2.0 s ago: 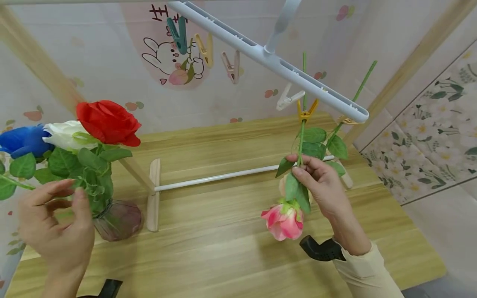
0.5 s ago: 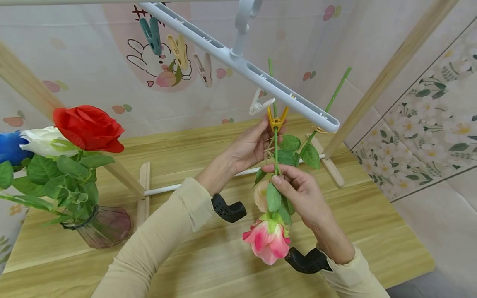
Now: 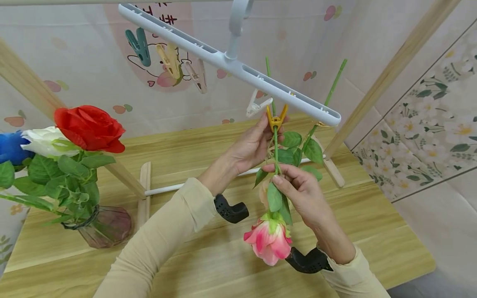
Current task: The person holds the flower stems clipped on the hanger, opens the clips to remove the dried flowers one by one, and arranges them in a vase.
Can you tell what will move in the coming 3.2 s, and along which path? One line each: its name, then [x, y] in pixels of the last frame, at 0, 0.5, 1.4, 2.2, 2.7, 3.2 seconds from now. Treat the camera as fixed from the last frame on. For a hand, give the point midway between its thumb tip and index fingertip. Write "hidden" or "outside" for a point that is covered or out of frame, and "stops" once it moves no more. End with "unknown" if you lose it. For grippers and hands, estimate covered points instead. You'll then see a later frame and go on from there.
pink rose: [275, 199] [276, 200] [275, 203] [279, 209] [284, 222] [319, 217]
pale blue clip hanger: [231, 64] [230, 65] [219, 67] [235, 65] stops
left hand: [280, 114] [284, 109] [283, 108] [271, 125] [257, 157] [244, 175]
right hand: [271, 175] [271, 175] [267, 179] [269, 185] [270, 196] [339, 161]

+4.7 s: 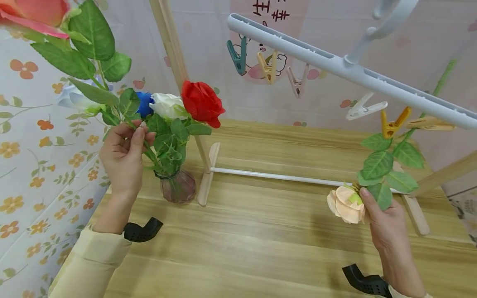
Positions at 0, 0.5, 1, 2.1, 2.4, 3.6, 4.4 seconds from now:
pink rose: [75, 58] [106, 90] [100, 124] [124, 131] stops
peach rose: [374, 172] [375, 176] [376, 178] [366, 188] [367, 192] [367, 197] [362, 200]
left hand: [145, 130] [153, 144] [151, 146] [331, 177] [375, 167] [395, 153] [401, 154]
right hand: [366, 187] [366, 190] [368, 190] [358, 202] [356, 205] [352, 208] [348, 212]

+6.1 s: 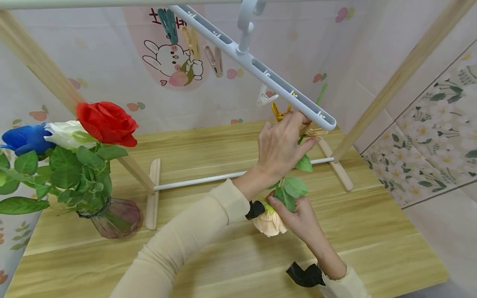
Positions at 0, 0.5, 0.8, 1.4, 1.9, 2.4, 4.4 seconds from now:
peach rose: [285, 190] [286, 194] [285, 195] [278, 199] [278, 199] [277, 194] hidden
tan clip: [315, 131] [314, 135] [312, 135] [315, 139] [327, 135] [355, 118] [355, 118]
pale blue clip hanger: [243, 57] [246, 59] [239, 60] [238, 60] [240, 66] [248, 69] [248, 69]
left hand: [317, 130] [323, 133] [322, 134] [325, 138] [327, 134] [281, 142] unknown
right hand: [273, 201] [273, 197] [274, 201] [274, 207] [275, 209] [282, 210] unknown

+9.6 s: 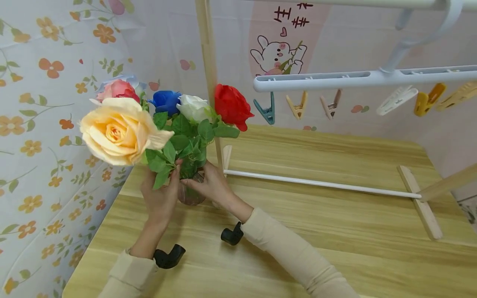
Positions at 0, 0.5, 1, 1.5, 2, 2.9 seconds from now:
peach rose: [136, 141] [117, 139] [93, 166] [99, 140] [138, 148] [132, 155]

